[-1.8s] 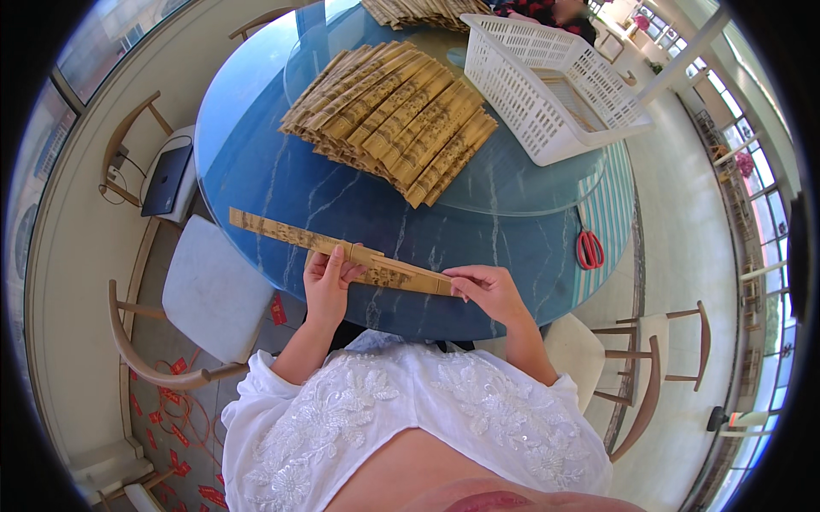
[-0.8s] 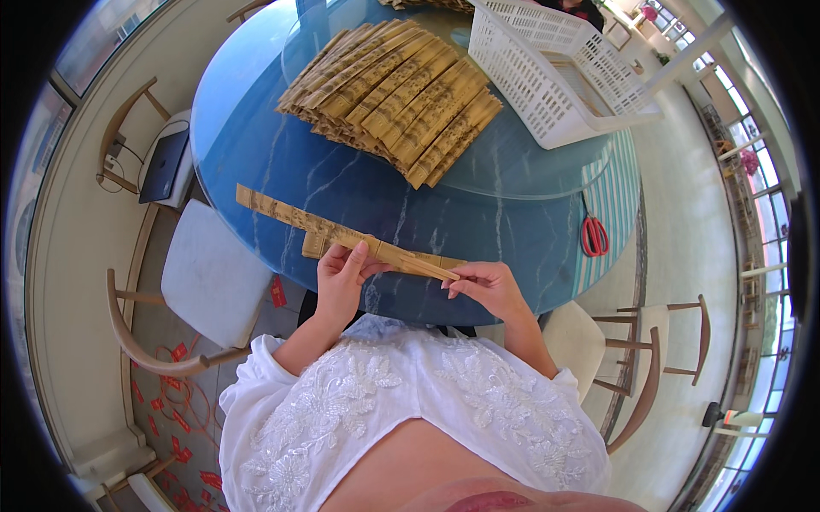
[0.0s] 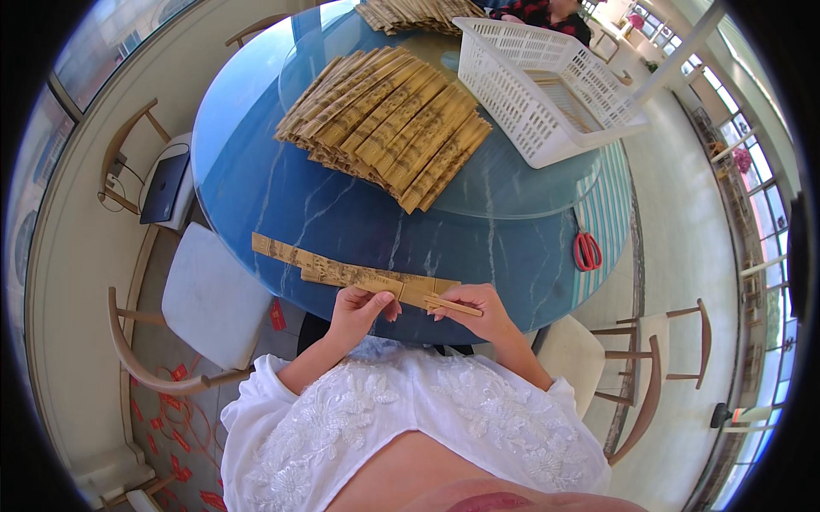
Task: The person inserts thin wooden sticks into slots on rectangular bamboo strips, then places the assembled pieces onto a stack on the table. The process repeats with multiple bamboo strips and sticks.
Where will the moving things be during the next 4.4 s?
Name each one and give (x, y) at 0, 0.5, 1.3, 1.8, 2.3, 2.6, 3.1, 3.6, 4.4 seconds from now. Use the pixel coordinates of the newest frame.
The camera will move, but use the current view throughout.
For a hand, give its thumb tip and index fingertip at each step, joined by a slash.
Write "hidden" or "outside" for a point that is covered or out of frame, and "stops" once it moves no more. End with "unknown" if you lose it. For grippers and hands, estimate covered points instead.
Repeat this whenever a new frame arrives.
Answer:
printed bamboo strip: (341, 271) (344, 270) (348, 269) (355, 265) (360, 266) (361, 267) (360, 266) (349, 271) (408, 278)
thin wooden stick: (454, 306) (437, 301) (439, 309) (435, 309) hidden hidden hidden hidden hidden
right hand: (440, 311)/(430, 300) (470, 312)/(464, 304) (454, 316)/(445, 301) (443, 317)/(429, 294) (439, 315)/(426, 294) (439, 314)/(426, 296) (437, 313)/(426, 289) (432, 310)/(420, 290) (500, 281)/(491, 273)

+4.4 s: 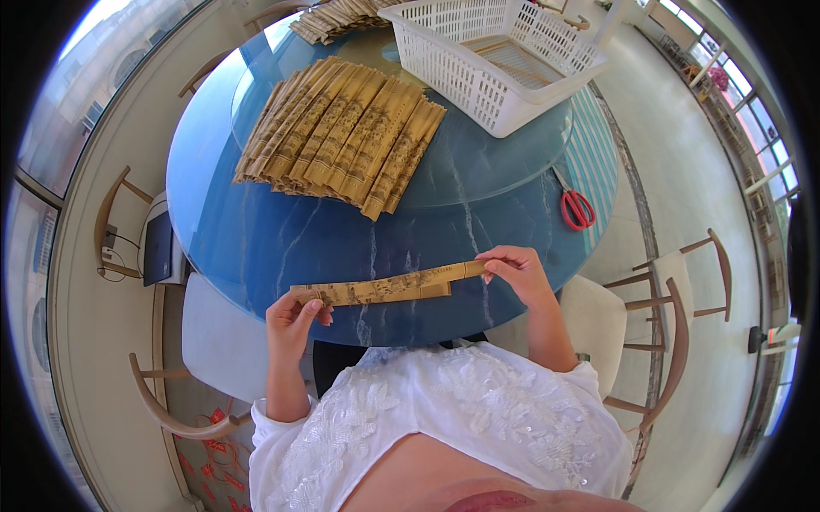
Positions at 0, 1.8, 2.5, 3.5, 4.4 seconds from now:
printed bamboo strip: (391, 284) (388, 290) (375, 294) (383, 296) (396, 287)
left hand: (316, 299)/(321, 296) (346, 302)/(343, 281) (339, 309)/(337, 289) (348, 312)/(354, 285) (379, 296)/(383, 274)
right hand: (486, 264)/(476, 258) (485, 245)/(479, 241) (424, 301)/(420, 279) (433, 297)/(426, 279) (542, 92)/(538, 77)

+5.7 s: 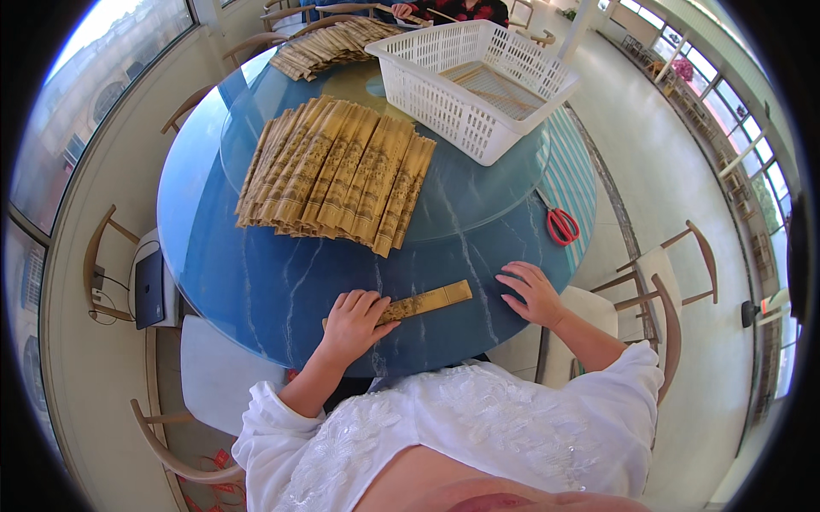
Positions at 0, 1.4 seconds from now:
printed bamboo strip: (402, 308) (401, 334)
left hand: (394, 324)/(390, 302) (368, 395)/(394, 383)

